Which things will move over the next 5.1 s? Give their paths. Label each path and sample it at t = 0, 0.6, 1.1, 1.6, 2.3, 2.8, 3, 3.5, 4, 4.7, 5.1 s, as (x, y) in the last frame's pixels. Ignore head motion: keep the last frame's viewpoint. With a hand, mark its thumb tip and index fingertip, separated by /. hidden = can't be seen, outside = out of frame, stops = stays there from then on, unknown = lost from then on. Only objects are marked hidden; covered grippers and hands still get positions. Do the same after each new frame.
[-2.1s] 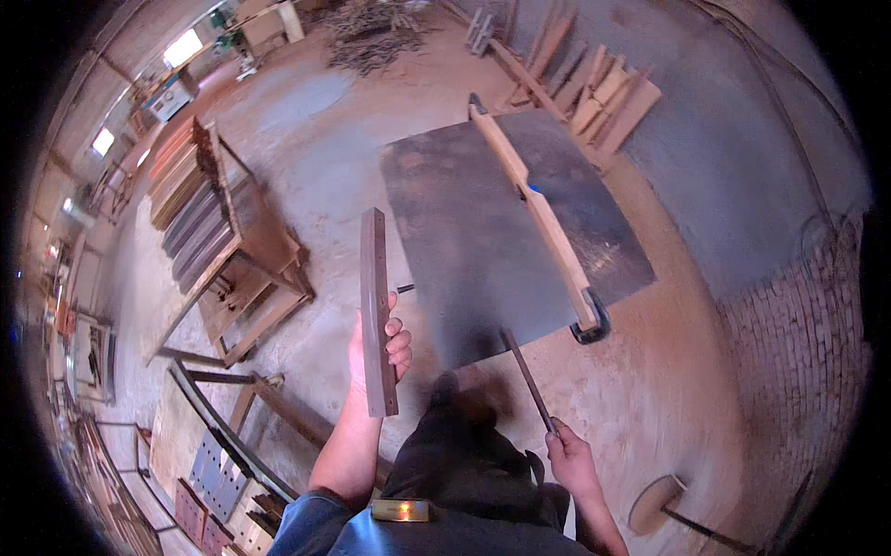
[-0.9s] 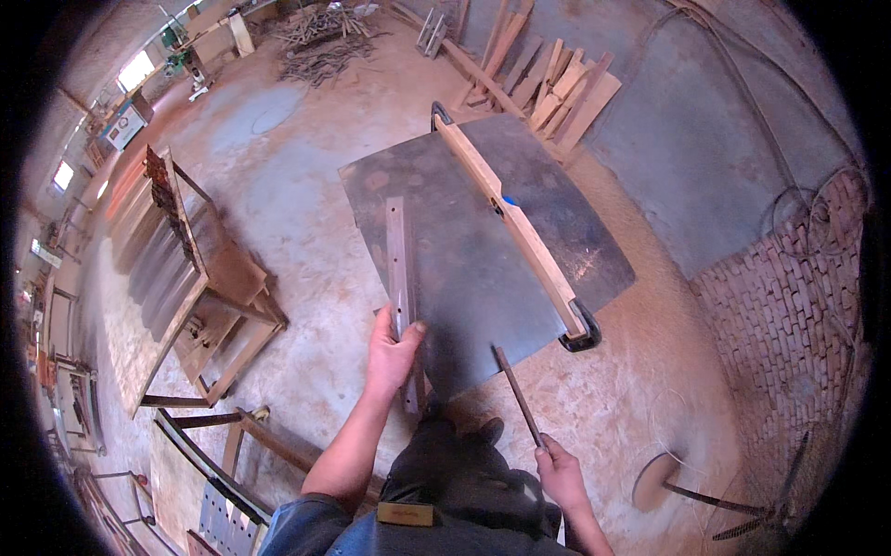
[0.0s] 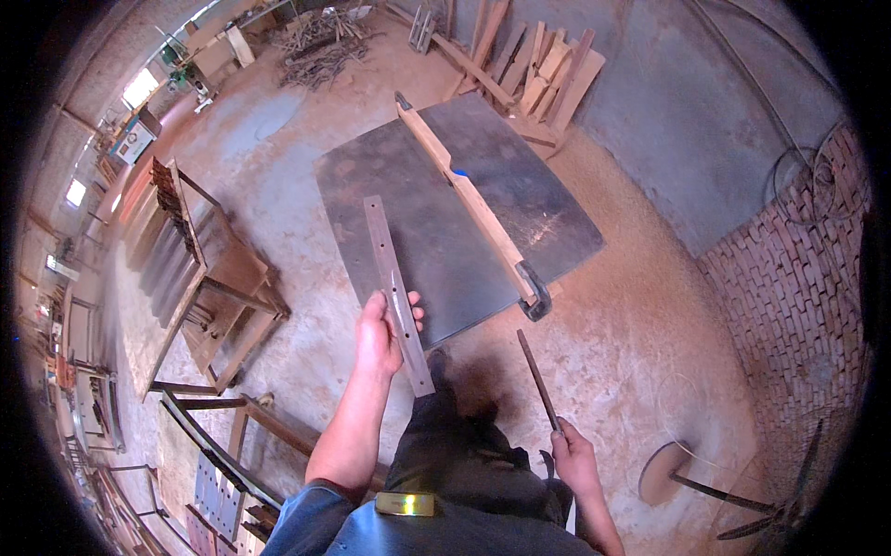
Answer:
thin dark wooden push stick: (539, 381) (541, 367) (546, 369) (565, 380) (548, 379) (546, 376) (545, 375) (530, 341) (511, 306) (486, 261) (465, 229)
dark wooden slat with holes: (397, 296) (417, 281) (424, 286) (455, 279) (483, 266) (481, 262) (480, 261) (466, 235) (453, 213) (435, 186) (421, 168)
left hand: (381, 292)/(399, 290) (421, 292)/(414, 279) (418, 285)/(422, 275) (448, 278)/(454, 270) (480, 260)/(466, 258) (484, 266)/(466, 256) (482, 266)/(465, 257) (469, 238)/(455, 236) (454, 215)/(442, 214) (435, 187)/(425, 186) (420, 168)/(415, 171)
right hand: (555, 435)/(558, 422) (558, 421)/(561, 411) (565, 422)/(567, 410) (577, 434)/(580, 423) (566, 432)/(570, 417) (565, 428)/(569, 412) (564, 424)/(568, 410) (550, 389)/(554, 378) (532, 356)/(536, 344) (504, 311)/(510, 303) (482, 271)/(489, 267)

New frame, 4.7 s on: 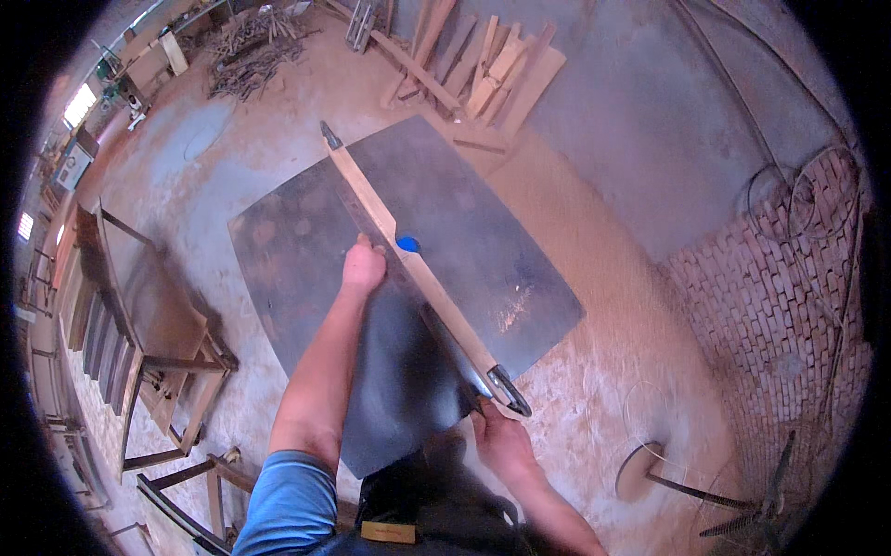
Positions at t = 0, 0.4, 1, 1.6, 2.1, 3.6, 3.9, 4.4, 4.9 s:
thin dark wooden push stick: (450, 353) (421, 314) (392, 314) (419, 345) (256, 406) (195, 388) (183, 417) (201, 411) (222, 362)
dark wooden slat with holes: (377, 243) (359, 215) (340, 194) (239, 449) (224, 548) outside outside hidden hidden
left hand: (378, 247)/(366, 243) (358, 218)/(352, 218) (345, 200)/(348, 202) (246, 454)/(245, 448) (221, 545)/(225, 543) outside outside (130, 432)/(127, 433) (132, 383)/(120, 375)
right hand: (477, 415)/(480, 398) (447, 373)/(453, 359) (429, 378)/(434, 362) (463, 387)/(468, 370) (284, 436)/(303, 413) (206, 378)/(210, 374) (187, 415)/(192, 405) (209, 428)/(220, 414) (232, 381)/(245, 369)

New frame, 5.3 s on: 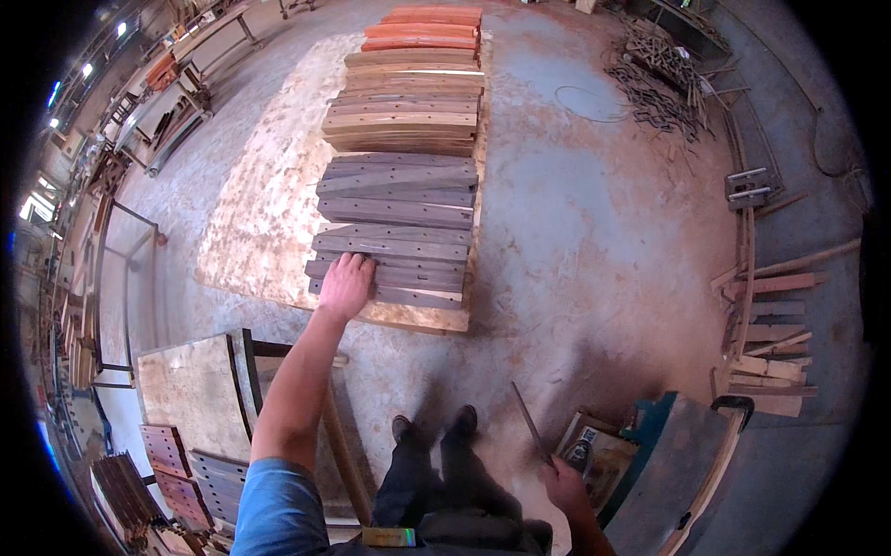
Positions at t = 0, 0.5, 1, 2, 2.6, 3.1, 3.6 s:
thin dark wooden push stick: (532, 424) (517, 459) (506, 529) outside outside outside outside
dark wooden slat with holes: (386, 274) (392, 361) (433, 448) outside (624, 555) (635, 544) (646, 531)
left hand: (364, 282)/(368, 268) (385, 383)/(385, 380) (413, 453)/(426, 440) outside/(614, 555) (625, 555)/(620, 546) (633, 548)/(634, 531) (645, 531)/(641, 522)
right hand: (544, 467)/(546, 461) (524, 502)/(531, 490) outside outside outside outside outside

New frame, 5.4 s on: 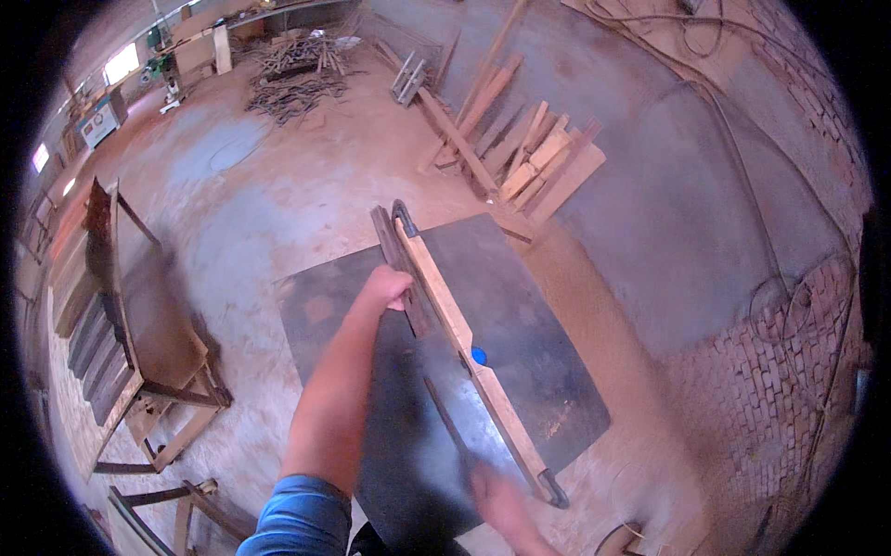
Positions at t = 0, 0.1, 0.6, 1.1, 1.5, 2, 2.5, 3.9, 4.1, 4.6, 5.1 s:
thin dark wooden push stick: (447, 421) (452, 444) (459, 452) (317, 495) (218, 494) (194, 479) (204, 447) (267, 434) (262, 431) (256, 454) (325, 527)
dark wooden slat with holes: (400, 271) (390, 288) (278, 481) outside outside outside outside hidden hidden hidden hidden
dark wooden slat with holes: hidden hidden hidden hidden hidden hidden hidden (108, 373) (109, 377) (127, 419) (183, 475)
left hand: (405, 283)/(404, 281) (391, 302)/(397, 293) (295, 496)/(292, 488) outside outside outside outside (108, 387)/(102, 373) (108, 387)/(105, 380) (128, 431)/(130, 429) (168, 476)/(183, 472)
right hand: (474, 474)/(476, 465) (479, 498)/(481, 487) (500, 496)/(500, 484) (363, 531)/(371, 511) (249, 516)/(261, 514) (213, 488)/(221, 484) (224, 458)/(231, 447) (287, 465)/(298, 456) (281, 461)/(297, 454) (286, 493)/(292, 480) outside/(364, 554)

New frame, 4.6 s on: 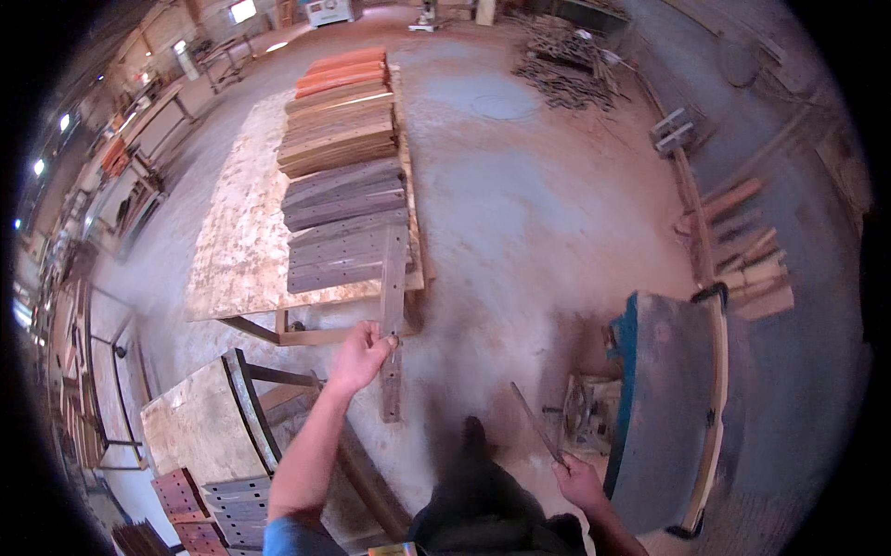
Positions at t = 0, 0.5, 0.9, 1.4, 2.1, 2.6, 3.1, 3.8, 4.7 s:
thin dark wooden push stick: (536, 423) (567, 505) (619, 541) outside outside (657, 547) (671, 517) (689, 463) (661, 479)
dark wooden slat with holes: (393, 322) (486, 426) (604, 483) (670, 483) (667, 475) (674, 453) (677, 418) (685, 361) (654, 375)
left hand: (389, 337)/(384, 333) (470, 422)/(491, 423) (603, 492)/(611, 477) (671, 492)/(669, 481) (671, 481)/(667, 464) (680, 457)/(672, 445) (679, 426)/(672, 413) (688, 367)/(680, 362) (652, 399)/(650, 390)
right hand: (556, 467)/(557, 456) (569, 549)/(575, 534) outside outside outside outside outside/(660, 547) (677, 504)/(678, 496) (657, 521)/(655, 515)

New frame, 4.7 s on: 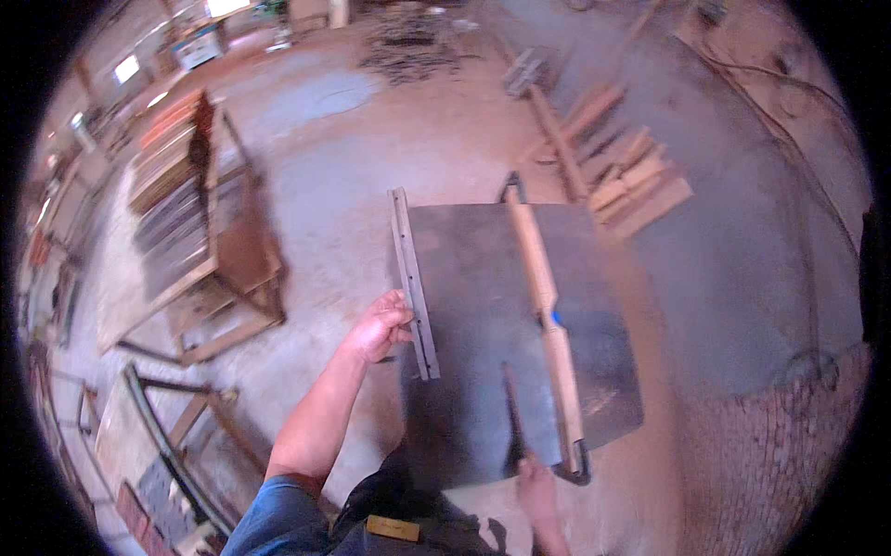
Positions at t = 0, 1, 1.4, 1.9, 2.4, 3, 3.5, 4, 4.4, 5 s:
thin dark wooden push stick: (512, 410) (280, 360) (228, 344) (225, 318) (291, 268) (299, 279) (303, 357) (418, 381) (515, 485) (591, 476)
dark wooden slat with holes: (414, 285) (176, 506) (188, 533) hidden hidden hidden hidden hidden hidden hidden
dark wooden slat with holes and a pale end: hidden hidden hidden hidden (178, 250) (171, 267) (172, 299) (241, 353) (435, 469) (536, 451)
left hand: (416, 312)/(414, 303) (175, 506)/(184, 517) (188, 527)/(195, 538) (156, 436)/(147, 436) (171, 261)/(169, 250) (170, 278)/(165, 271) (175, 319)/(178, 308) (233, 357)/(234, 343) (429, 480)/(443, 472) (531, 460)/(522, 440)
right hand: (524, 464)/(527, 455) (311, 392)/(316, 386) (248, 364)/(255, 356) (241, 332)/(253, 326) (303, 291)/(313, 289) (312, 310)/(323, 304) (319, 409)/(328, 395) (373, 459)/(378, 458) (474, 538)/(491, 527) (541, 506)/(543, 511)

